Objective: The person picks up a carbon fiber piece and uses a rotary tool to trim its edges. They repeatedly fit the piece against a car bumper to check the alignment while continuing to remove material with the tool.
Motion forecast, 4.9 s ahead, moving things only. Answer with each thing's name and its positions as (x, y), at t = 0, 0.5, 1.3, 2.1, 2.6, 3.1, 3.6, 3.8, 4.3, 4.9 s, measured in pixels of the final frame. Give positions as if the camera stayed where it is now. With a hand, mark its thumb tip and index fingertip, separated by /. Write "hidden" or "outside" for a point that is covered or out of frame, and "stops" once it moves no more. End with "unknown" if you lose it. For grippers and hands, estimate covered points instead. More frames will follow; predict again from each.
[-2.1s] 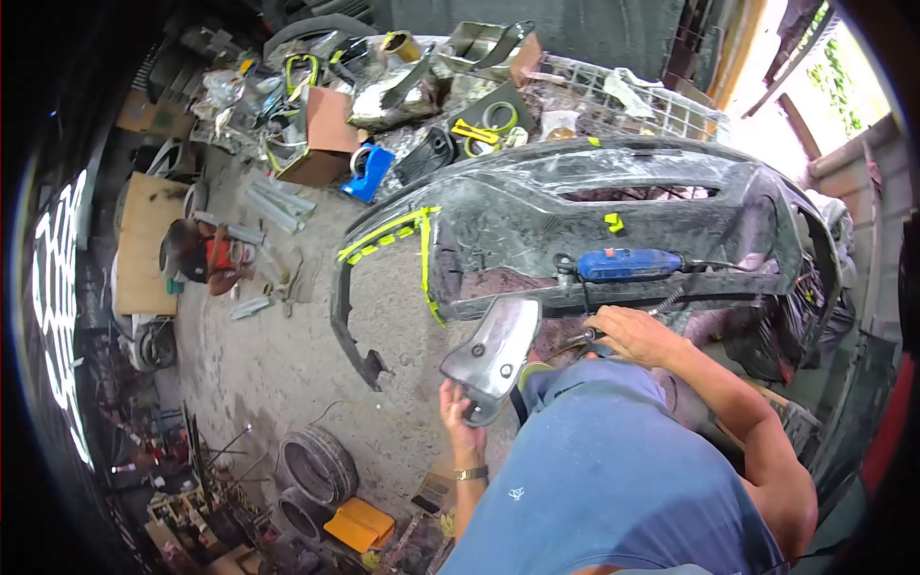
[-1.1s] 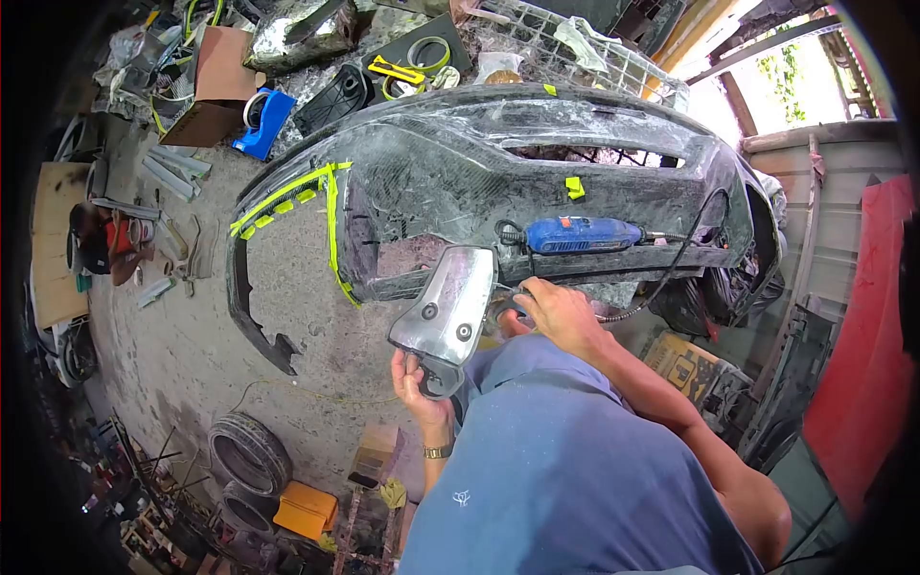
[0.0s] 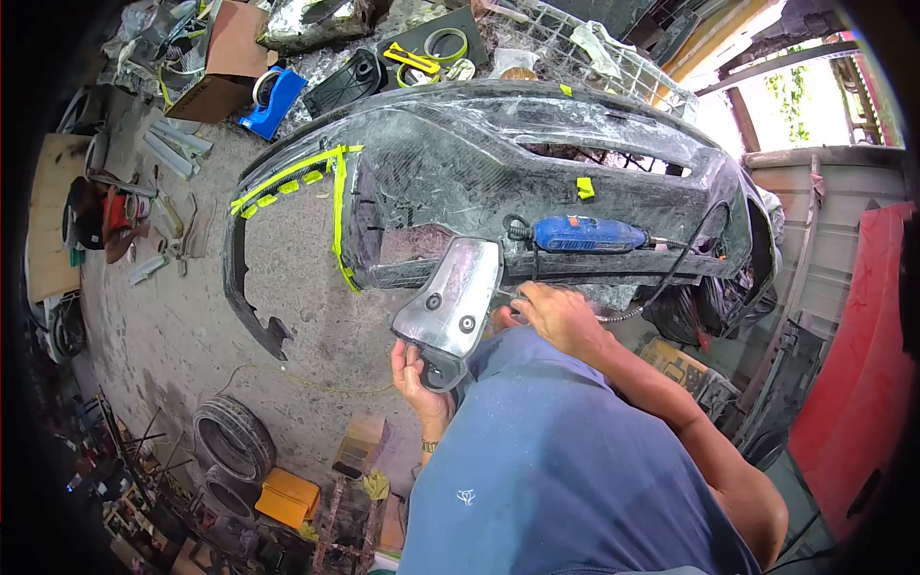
rotary tool flex-shaft handpiece: (538, 303) (539, 302) (542, 280) stops
right hand: (519, 303)/(529, 295) (520, 305)/(527, 293) (519, 281)/(532, 275) (519, 282)/(529, 274) (519, 278)/(529, 272) (518, 282)/(526, 274) (517, 284)/(526, 276) (518, 283)/(529, 278) stops

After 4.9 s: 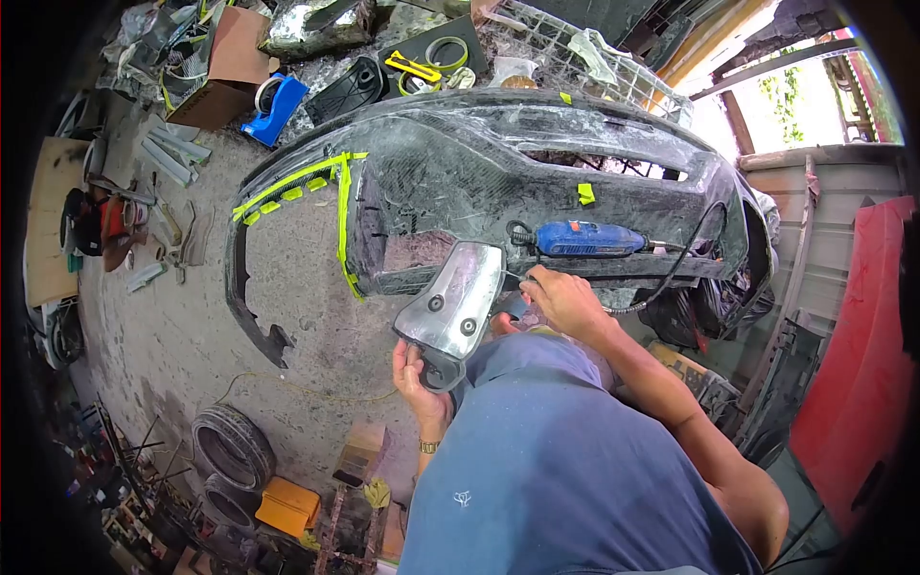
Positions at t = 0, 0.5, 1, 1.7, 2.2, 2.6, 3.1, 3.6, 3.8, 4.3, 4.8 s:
rotary tool flex-shaft handpiece: (546, 286) (543, 298) (541, 306) (540, 308) (540, 307) (541, 308) (540, 299) (540, 301) (541, 302) (541, 293) (537, 312)
right hand: (525, 289)/(537, 284) (521, 304)/(531, 294) (519, 309)/(530, 299) (519, 309)/(529, 301) (519, 312)/(531, 306) (519, 312)/(530, 303) (520, 307)/(532, 298) (519, 311)/(529, 297) (518, 310)/(529, 299) (520, 297)/(531, 290) (516, 316)/(526, 306)

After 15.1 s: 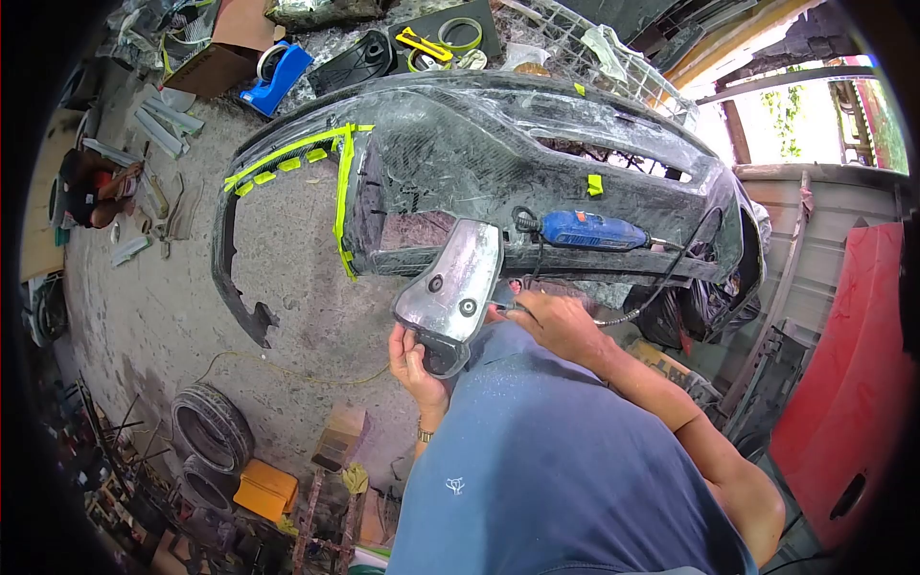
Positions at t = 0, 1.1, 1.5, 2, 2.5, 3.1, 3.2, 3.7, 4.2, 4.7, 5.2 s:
carbon fiber piece with silver backing: (451, 292) (437, 294) (429, 304) (448, 321) (435, 285) (441, 232) (441, 221) (476, 219) (525, 243) (507, 193) (491, 162)
rotary tool flex-shaft handpiece: (536, 310) (553, 305) (592, 284) (583, 318) (567, 328) (496, 338) (497, 337) (505, 341) (593, 332) (607, 321) (591, 308)
strip of neon yellow tape: hidden hidden (419, 394) (445, 406) (426, 377) (411, 310) (414, 300) (436, 306) (528, 327) hidden hidden
left hand: (416, 348)/(401, 317) (403, 353)/(394, 326) (410, 374)/(428, 344) (425, 391)/(440, 364) (385, 353)/(386, 319) (351, 271)/(384, 246) (365, 264)/(387, 237) (366, 243)/(418, 222) (456, 278)/(556, 244) (546, 285)/(495, 198) (534, 228)/(473, 165)
right hand: (514, 315)/(521, 305) (533, 322)/(532, 304) (576, 287)/(575, 271) (568, 329)/(567, 311) (549, 338)/(556, 317) (464, 337)/(467, 305) (462, 332)/(469, 302) (470, 334)/(478, 304) (560, 336)/(560, 318) (584, 321)/(576, 307) (574, 298)/(580, 289)

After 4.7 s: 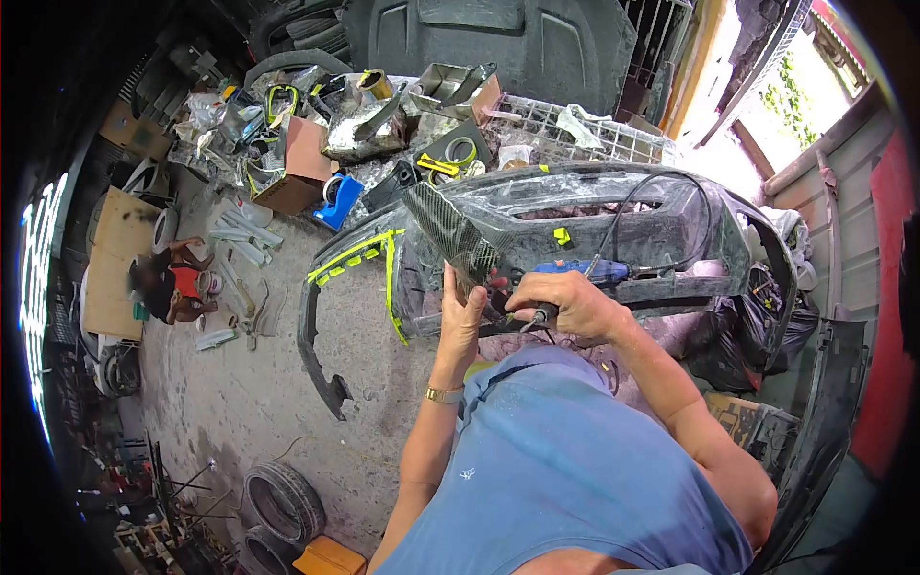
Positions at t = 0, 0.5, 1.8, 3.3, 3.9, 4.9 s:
carbon fiber piece with silver backing: (457, 244) (453, 231) (407, 243) (483, 226) (365, 217) (414, 245)
rotary tool flex-shaft handpiece: (543, 313) (531, 307) (569, 231) (562, 244) (560, 236) (508, 288)
strip of neon yellow tape: hidden hidden (454, 251) (538, 236) (553, 226) (556, 207)
left hand: (480, 289)/(464, 254) (477, 261)/(452, 238) (363, 259)/(425, 235) (435, 233)/(497, 222) (344, 223)/(396, 199) (436, 274)/(424, 241)
right hand: (526, 317)/(511, 304) (520, 304)/(513, 292) (557, 245)/(561, 234) (546, 253)/(553, 240) (566, 236)/(565, 219) (492, 298)/(478, 262)

